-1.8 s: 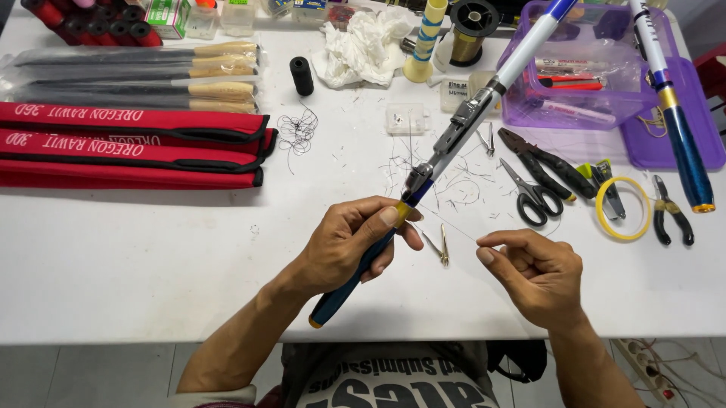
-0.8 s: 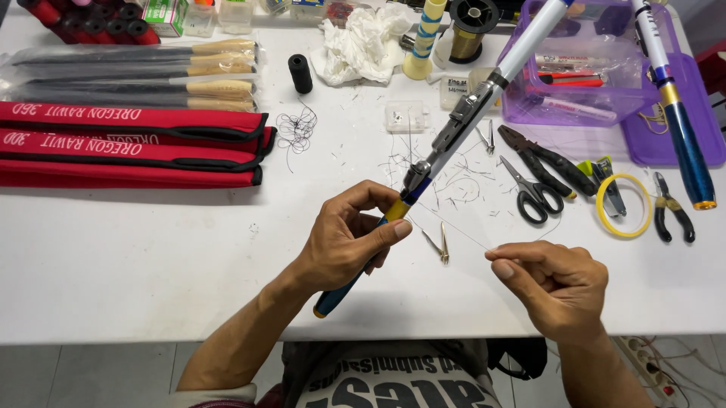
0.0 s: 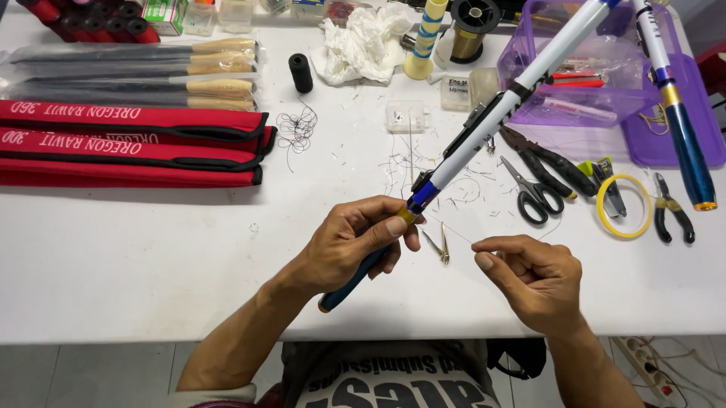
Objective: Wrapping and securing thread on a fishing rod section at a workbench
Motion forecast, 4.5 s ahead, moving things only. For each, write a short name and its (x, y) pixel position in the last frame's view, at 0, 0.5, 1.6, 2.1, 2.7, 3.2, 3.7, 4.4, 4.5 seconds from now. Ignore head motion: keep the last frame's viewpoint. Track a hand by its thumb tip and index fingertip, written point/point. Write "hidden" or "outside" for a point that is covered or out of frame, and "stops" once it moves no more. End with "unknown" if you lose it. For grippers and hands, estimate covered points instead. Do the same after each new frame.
white and blue telescopic fishing rod with metal reel seat: (473, 136) (465, 135) (471, 137) (458, 135) (473, 141) (452, 143) (439, 135) (371, 101) (381, 101)
strand of wrapping thread: (449, 227) (449, 227) (450, 225) (448, 224) (445, 230) (434, 230) (426, 222) hidden hidden
left hand: (403, 221)/(421, 224) (411, 233)/(407, 213) (405, 224)/(413, 217) (403, 219)/(417, 209) (407, 222)/(425, 227) (407, 219)/(405, 242) (401, 214)/(392, 244) (347, 177)/(337, 201) (353, 176)/(341, 197)
right hand: (480, 257)/(476, 248) (491, 254)/(481, 250) (484, 249)/(481, 246) (482, 250)/(477, 247) (475, 250)/(468, 247) (462, 249)/(455, 247) (454, 236)/(452, 237) (433, 159)/(440, 158) (422, 150)/(431, 153)

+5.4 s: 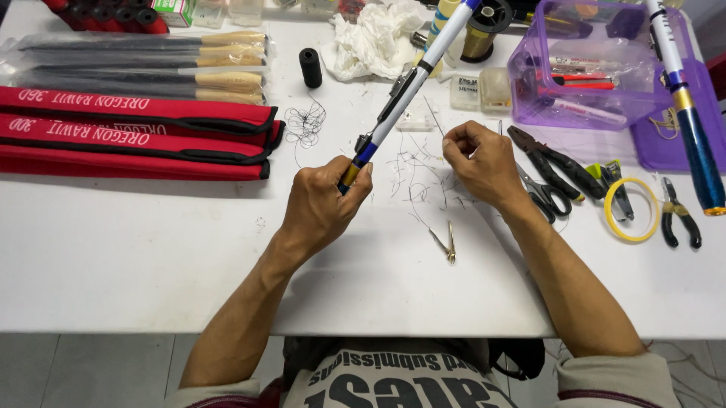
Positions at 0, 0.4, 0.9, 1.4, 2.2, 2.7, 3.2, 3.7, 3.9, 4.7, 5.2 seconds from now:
white and blue telescopic fishing rod with metal reel seat: (396, 107) (400, 107) (401, 109) (402, 108) (417, 120) (422, 125) (423, 126) (427, 124) (426, 124) (389, 100) (430, 126)
thin metal needle tool: (440, 127) (439, 129) (437, 133) (439, 132) (433, 192) (419, 198) (420, 198) (419, 198) (422, 197) (480, 120) (424, 158)
left hand: (368, 163)/(354, 191) (371, 167)/(355, 192) (372, 167)/(356, 194) (372, 167)/(358, 194) (382, 174)/(362, 195) (384, 180)/(366, 197) (384, 180)/(367, 196) (384, 183)/(366, 191) (385, 182)/(365, 193) (363, 165)/(350, 191) (399, 187)/(383, 215)
right hand: (446, 143)/(448, 143) (444, 141)/(446, 143) (446, 139)/(447, 143) (446, 140)/(446, 144) (453, 202)/(455, 204) (437, 208)/(436, 208) (438, 209)/(438, 209) (437, 210)/(437, 208) (442, 209)/(441, 208) (486, 131)/(479, 132) (433, 173)/(425, 177)

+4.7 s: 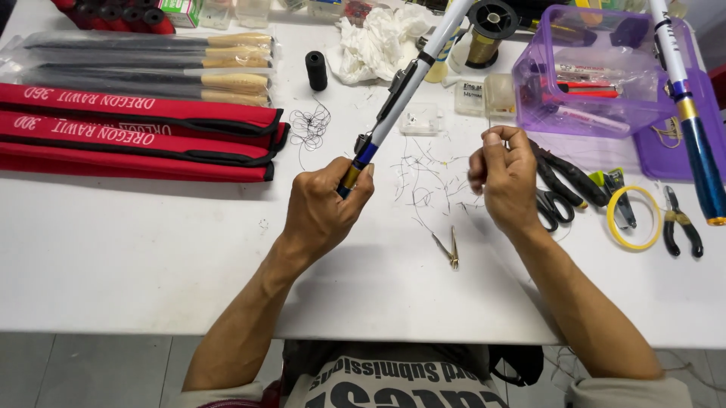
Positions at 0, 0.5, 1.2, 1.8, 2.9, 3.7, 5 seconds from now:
white and blue telescopic fishing rod with metal reel seat: (396, 103) (436, 130) (425, 121) (431, 124) (390, 100) (405, 95) (426, 102)
thin metal needle tool: (490, 126) (433, 165) (443, 160) (442, 162) (445, 137) (441, 138) (447, 180)
left hand: (368, 168)/(354, 193) (404, 191)/(387, 218) (394, 179)/(397, 205) (400, 180)/(399, 205) (376, 186)/(380, 179) (391, 180)/(391, 166) (394, 188)/(398, 170)
right hand: (492, 136)/(485, 137) (438, 177)/(429, 180) (450, 170)/(445, 180) (449, 169)/(443, 177) (456, 143)/(457, 149) (453, 142)/(453, 147) (460, 188)/(462, 186)

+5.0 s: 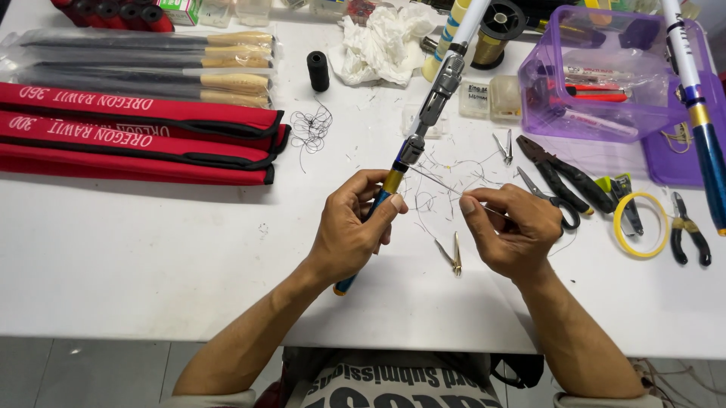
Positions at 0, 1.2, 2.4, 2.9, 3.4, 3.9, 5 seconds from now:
white and blue telescopic fishing rod with metal reel seat: (430, 110) (428, 111) (427, 131) (419, 120) (394, 93) (392, 91) (404, 92)
thin metal needle tool: (450, 189) (479, 181) (488, 171) (519, 154) (451, 143) (443, 139) (444, 139)
left hand: (396, 198)/(400, 179) (395, 198)/(400, 181) (369, 171)/(399, 210) (363, 169)/(401, 201) (385, 194)/(395, 178) (382, 192)/(391, 186) (387, 193)/(392, 188)
right hand: (464, 198)/(465, 196) (498, 194)/(496, 192) (506, 187)/(500, 186) (529, 181)/(513, 174) (461, 147)/(463, 154) (452, 146)/(455, 150) (451, 145)/(453, 148)

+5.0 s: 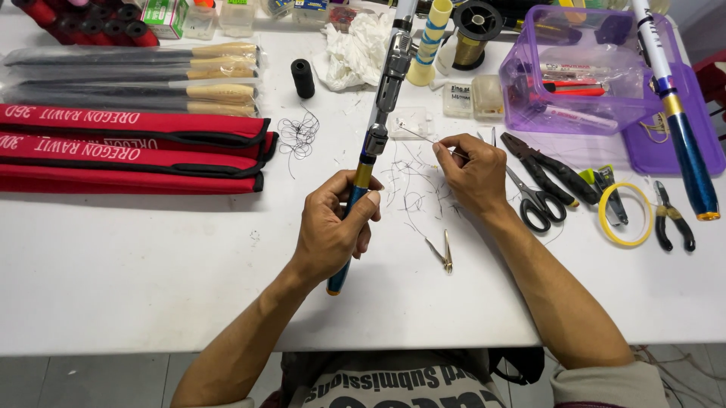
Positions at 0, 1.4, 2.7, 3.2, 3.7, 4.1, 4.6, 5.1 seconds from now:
white and blue telescopic fishing rod with metal reel seat: (387, 96) (408, 105) (400, 117) (402, 124) (394, 116) (387, 111) stops
thin metal needle tool: (431, 141) (436, 193) (483, 162) (476, 167) (462, 145) (435, 141) stops
left hand: (376, 195)/(381, 190) (385, 204)/(395, 193) (371, 184)/(391, 202) (348, 170)/(387, 219) (369, 184)/(380, 199) (375, 195)/(373, 192) stops
right hand: (439, 146)/(440, 148) (448, 200)/(450, 195) (504, 177)/(496, 181) (497, 180)/(489, 183) (476, 154)/(475, 158) (448, 145)/(450, 149) (444, 146)/(445, 148) (442, 145)/(445, 148)

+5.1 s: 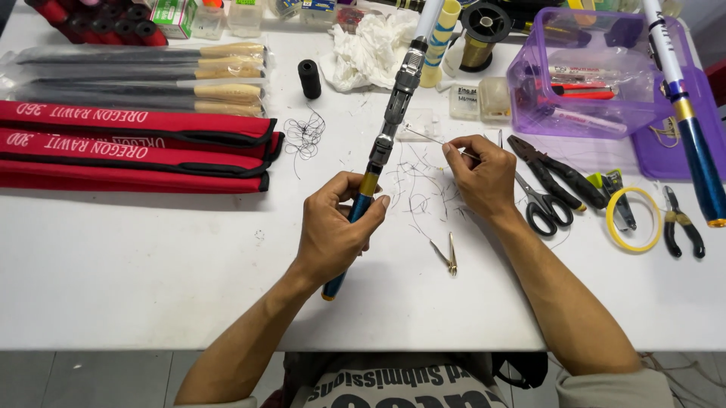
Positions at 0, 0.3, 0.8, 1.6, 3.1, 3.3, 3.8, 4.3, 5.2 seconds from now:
white and blue telescopic fishing rod with metal reel seat: (395, 111) (396, 113) (410, 116) (410, 116) (409, 125) (412, 123) (407, 104) (401, 101) (391, 97)
thin metal needle tool: (439, 142) (443, 140) (448, 199) (445, 198) hidden (491, 133) (482, 130) (477, 132) (476, 138)
left hand: (385, 199)/(379, 191) (386, 200)/(384, 194) (391, 206)/(396, 201) (392, 206)/(397, 200) (404, 217)/(386, 217) (390, 209)/(384, 207) (376, 198)/(375, 186) (370, 194)/(365, 176) (365, 191)/(358, 173)
right hand: (448, 146)/(451, 148) (455, 144)/(457, 146) (463, 204)/(470, 198) (457, 203)/(462, 197) (535, 134)/(527, 143) (489, 140)/(492, 146) (484, 143)/(483, 146) (480, 148)/(478, 148) (480, 149)/(482, 153)

